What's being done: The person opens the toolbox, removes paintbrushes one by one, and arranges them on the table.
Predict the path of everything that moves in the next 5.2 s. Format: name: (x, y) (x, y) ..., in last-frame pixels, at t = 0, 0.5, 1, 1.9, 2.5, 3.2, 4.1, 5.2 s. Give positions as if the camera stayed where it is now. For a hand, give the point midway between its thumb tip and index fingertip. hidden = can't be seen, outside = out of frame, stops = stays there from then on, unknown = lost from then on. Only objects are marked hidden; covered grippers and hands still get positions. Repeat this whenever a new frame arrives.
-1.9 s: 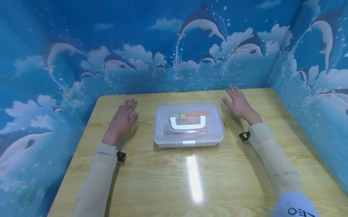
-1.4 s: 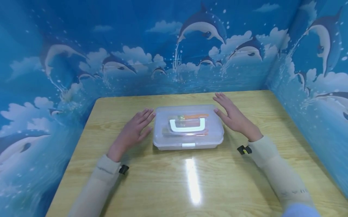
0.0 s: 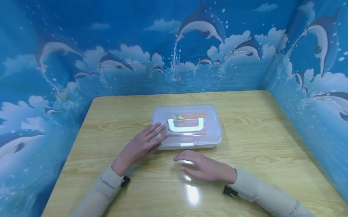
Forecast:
right hand: (177, 165) (180, 159) (186, 155) (188, 148) (189, 148) (190, 153) (189, 155) (192, 156)

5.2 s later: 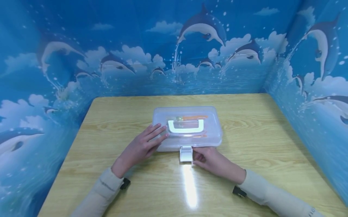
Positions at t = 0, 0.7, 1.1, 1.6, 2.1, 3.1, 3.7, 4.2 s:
right hand: (192, 157) (199, 156) (206, 139) (208, 137) (210, 137) stops

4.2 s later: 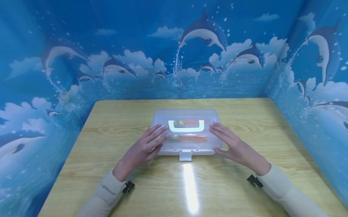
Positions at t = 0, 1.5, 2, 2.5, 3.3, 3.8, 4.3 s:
white plastic toolbox with clear lid: (186, 132) (185, 130) (186, 130) (186, 130) (186, 129) (186, 126) (186, 125)
left hand: (165, 141) (157, 159) (154, 162) (151, 161) (152, 160) stops
right hand: (212, 140) (212, 127) (213, 124) (212, 120) (213, 112) (212, 105) (211, 100)

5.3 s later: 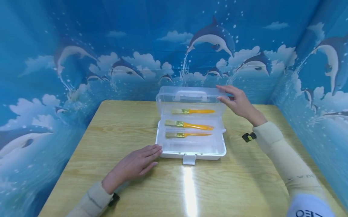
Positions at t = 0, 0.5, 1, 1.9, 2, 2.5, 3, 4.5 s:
right hand: (217, 92) (216, 87) (217, 86) (217, 86) (217, 86) (215, 88) (213, 92) (211, 100)

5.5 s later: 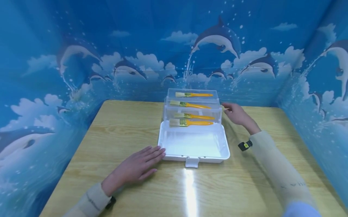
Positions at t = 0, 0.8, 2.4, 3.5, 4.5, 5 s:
right hand: (223, 107) (211, 121) (193, 126) (194, 124) (194, 121) (196, 121)

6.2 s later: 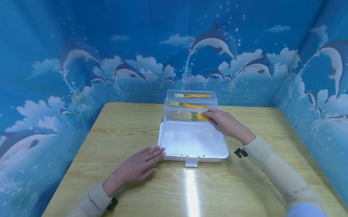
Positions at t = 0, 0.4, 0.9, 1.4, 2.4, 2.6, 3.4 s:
wide paintbrush with orange handle: (202, 116) (207, 116) (212, 112) (218, 110) (226, 110) (227, 111) (231, 113)
right hand: (204, 118) (210, 118) (215, 116) (221, 113) (228, 115) (229, 115) (232, 117)

